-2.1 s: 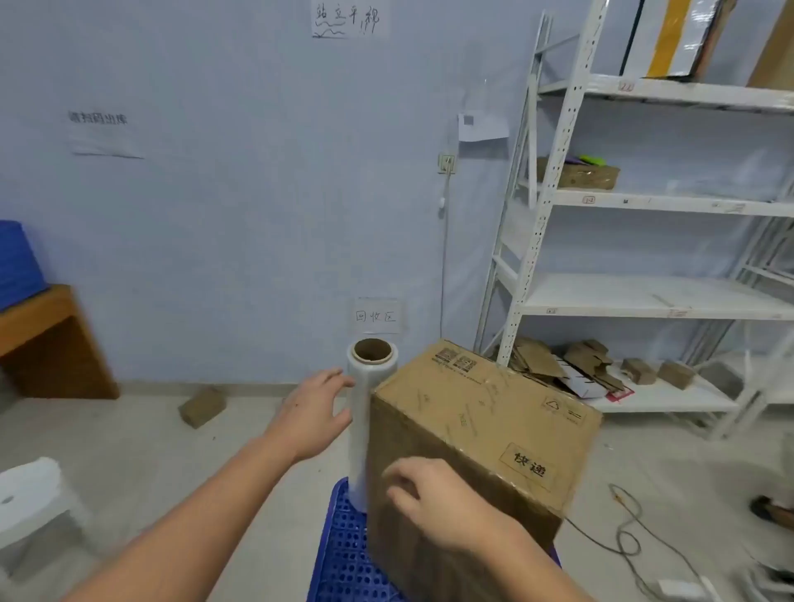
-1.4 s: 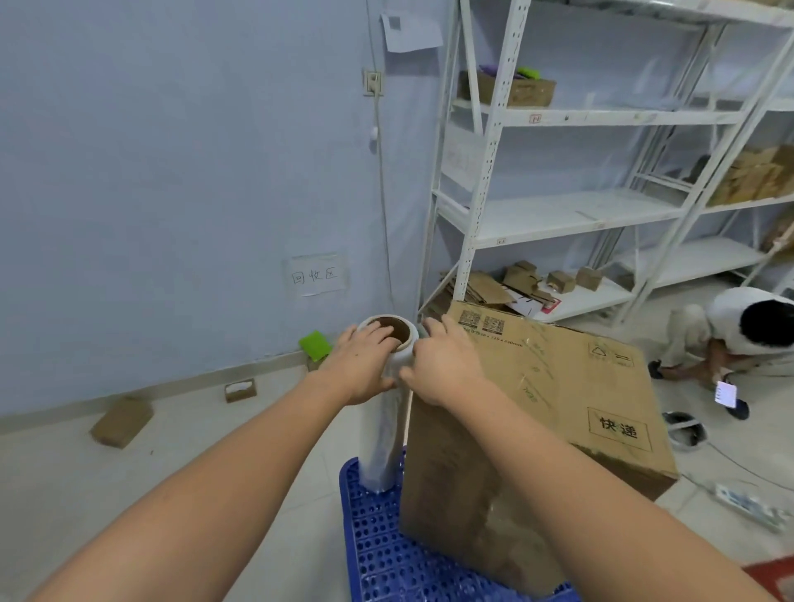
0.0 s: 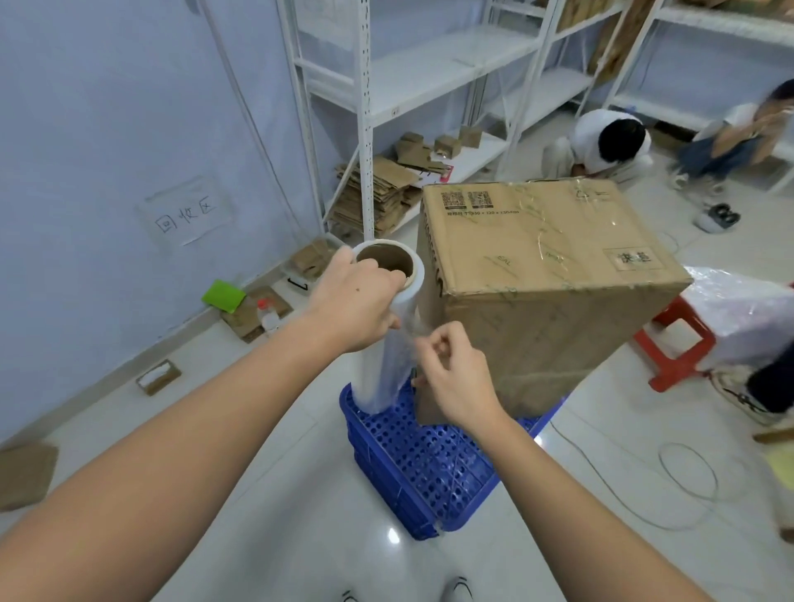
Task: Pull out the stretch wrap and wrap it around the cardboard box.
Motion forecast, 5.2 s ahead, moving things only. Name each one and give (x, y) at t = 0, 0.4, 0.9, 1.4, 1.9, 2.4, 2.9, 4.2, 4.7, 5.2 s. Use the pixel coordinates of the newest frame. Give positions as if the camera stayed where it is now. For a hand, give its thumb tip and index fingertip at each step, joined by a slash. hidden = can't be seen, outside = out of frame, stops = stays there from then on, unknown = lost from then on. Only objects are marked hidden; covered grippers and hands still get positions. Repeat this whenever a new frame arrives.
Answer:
roll of clear stretch wrap: (386, 335) (387, 330) (414, 364) (411, 349) (415, 354) (414, 359) (412, 364) (403, 360) (418, 366) (424, 369)
left hand: (407, 312)/(390, 296) (346, 292)/(382, 288) (434, 327)/(414, 301) (419, 319)/(413, 284) (438, 333)/(411, 295) (395, 331)/(409, 289) (406, 338)/(413, 293) (435, 337)/(414, 290) (443, 338)/(418, 292) (460, 322)/(419, 293)
right hand: (416, 342)/(427, 351) (422, 345)/(409, 349) (467, 360)/(467, 373) (483, 353)/(471, 363) (473, 373)/(473, 364) (501, 359)/(491, 363) (482, 376)/(471, 377) (464, 423)/(458, 420) (487, 361)/(483, 349) (517, 326)/(512, 326)

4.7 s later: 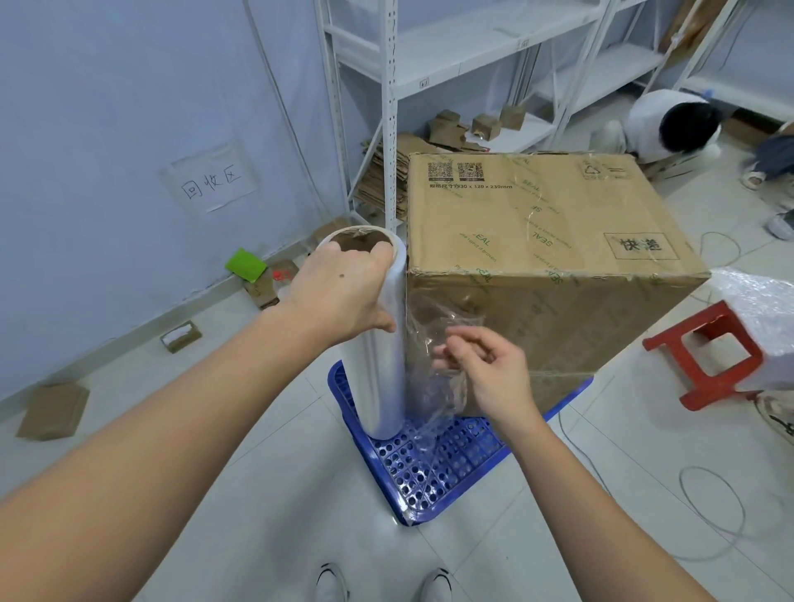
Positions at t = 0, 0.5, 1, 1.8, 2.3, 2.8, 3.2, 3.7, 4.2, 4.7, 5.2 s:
roll of clear stretch wrap: (375, 344) (378, 348) (381, 352) (380, 357) (385, 345) (374, 345) (340, 306) (365, 324) (368, 299) (373, 320) (376, 323)
left hand: (400, 316)/(375, 263) (417, 300)/(375, 264) (429, 287)/(409, 218) (430, 295)/(411, 237) (386, 333)/(374, 271) (359, 334)/(342, 297) (356, 284)/(333, 240) (378, 297)/(357, 254) (388, 266)/(358, 226) (425, 302)/(435, 221) (430, 299)/(429, 228)
right hand: (448, 346)/(447, 333) (482, 310)/(478, 310) (502, 294)/(517, 263) (512, 312)/(472, 236) (478, 301)/(477, 248) (446, 310)/(429, 238) (443, 319)/(424, 247) (455, 315)/(422, 244) (457, 311)/(422, 244) (454, 312)/(438, 235) (428, 391)/(443, 389)

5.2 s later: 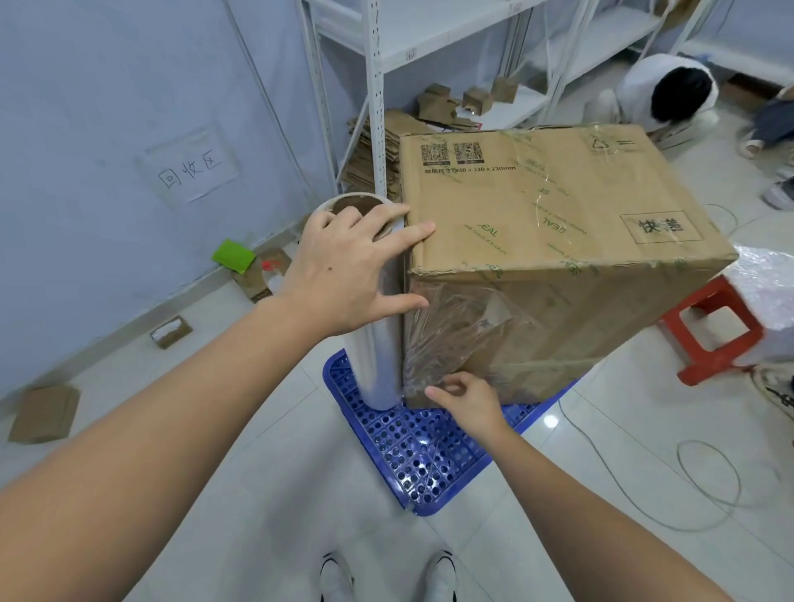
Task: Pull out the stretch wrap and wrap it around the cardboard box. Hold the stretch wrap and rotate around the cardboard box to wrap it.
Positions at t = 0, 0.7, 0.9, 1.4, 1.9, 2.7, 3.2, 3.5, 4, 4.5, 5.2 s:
roll of clear stretch wrap: (368, 325) (372, 332) (369, 336) (371, 335) (364, 334) (375, 335) (380, 334) (383, 336) (381, 335) (364, 328) (345, 278)
left hand: (427, 297)/(423, 217) (434, 303)/(423, 218) (435, 305)/(421, 223) (440, 305)/(419, 222) (436, 300)/(420, 221) (451, 294)/(418, 226) (454, 294)/(417, 228) (456, 294)/(419, 228) (459, 295)/(418, 226) (450, 301)/(421, 215) (323, 286)/(337, 254)
right hand: (427, 389)/(443, 384) (426, 390)/(419, 398) (437, 397)/(437, 413) (420, 399)/(436, 404) (459, 411)/(473, 413) (461, 423)/(467, 406) (495, 405)/(497, 399) (492, 422)/(497, 425) (519, 319)/(521, 291) (480, 216)/(475, 223) (497, 214)/(481, 211)

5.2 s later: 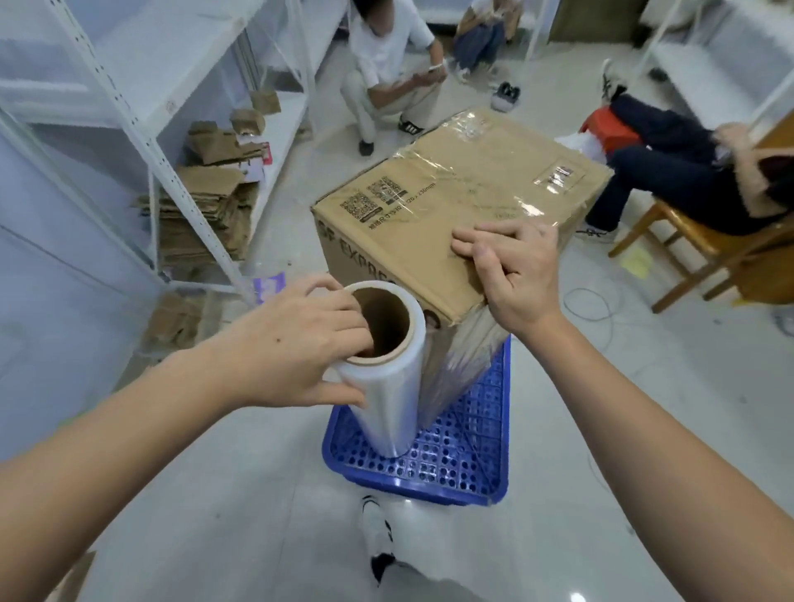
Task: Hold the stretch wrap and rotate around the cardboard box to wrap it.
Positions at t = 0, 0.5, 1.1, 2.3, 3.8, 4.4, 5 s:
roll of clear stretch wrap: (382, 372) (361, 353) (311, 332) (370, 298) (314, 296) (312, 294) (308, 256)
left hand: (371, 396)/(351, 355) (333, 377)/(415, 298) (316, 367)/(416, 293) (458, 279)/(516, 300) (477, 324)/(514, 327) (473, 320)/(504, 311) (469, 317)/(508, 324)
right hand: (485, 235)/(459, 238) (477, 245)/(459, 243) (353, 297)/(379, 336) (374, 302)/(354, 315) (325, 298)/(282, 317) (269, 320)/(267, 306) (290, 268)/(274, 254)

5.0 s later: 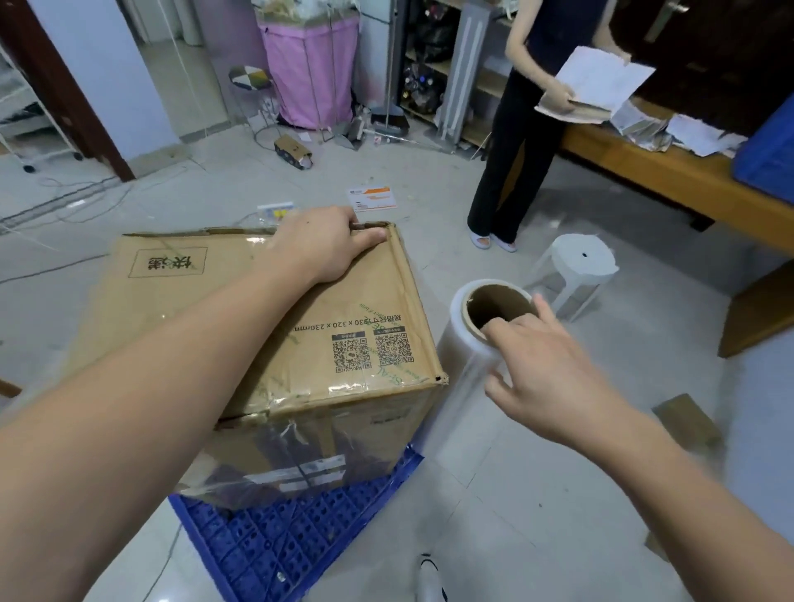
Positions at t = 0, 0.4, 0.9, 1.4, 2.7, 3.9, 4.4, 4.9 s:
roll of clear stretch wrap: (464, 370) (455, 367) (449, 363) (458, 368) (486, 477) (530, 531) outside (230, 548)
left hand: (386, 226)/(350, 233) (378, 229)/(345, 239) (370, 234)/(343, 233) (386, 249)/(347, 237) stops
right hand: (485, 366)/(503, 363) (467, 383)/(495, 367) (445, 357)/(491, 360) (453, 374)/(500, 364) (548, 511)/(576, 496) (623, 585)/(632, 587) outside outside

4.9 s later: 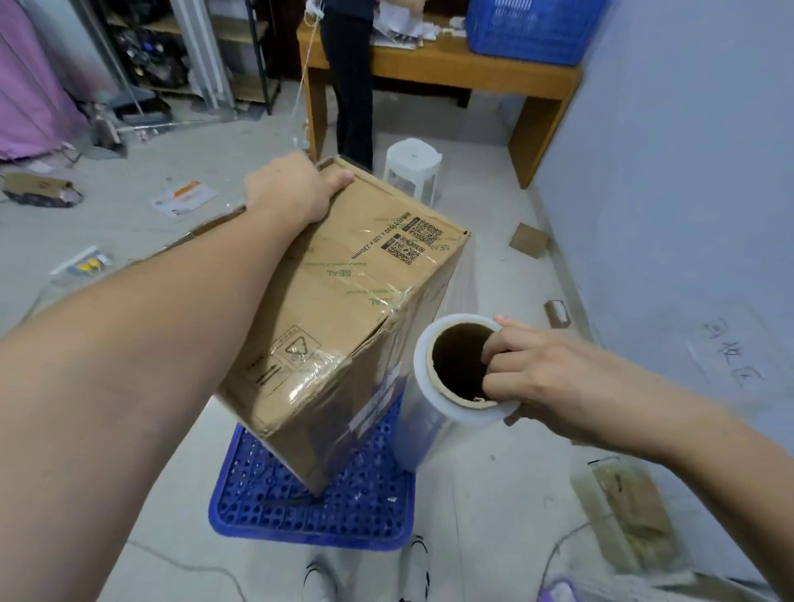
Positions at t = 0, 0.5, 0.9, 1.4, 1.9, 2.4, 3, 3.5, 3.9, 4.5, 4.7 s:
roll of clear stretch wrap: (438, 400) (411, 403) (399, 396) (390, 391) (371, 412) (355, 429) (350, 440) (339, 438) (342, 440) (359, 424) (359, 412)
left hand: (352, 168)/(303, 185) (353, 168)/(302, 182) (345, 165)/(302, 185) (333, 215)/(323, 166) stops
right hand: (507, 399)/(508, 404) (412, 438)/(439, 383) (365, 384)/(403, 369) (396, 363)/(412, 357) (403, 448)/(402, 430) (394, 452)/(387, 435) (403, 509)/(381, 481) (332, 420)/(361, 436) (354, 485)/(362, 481) (340, 424)/(365, 424) (359, 416)/(367, 422)

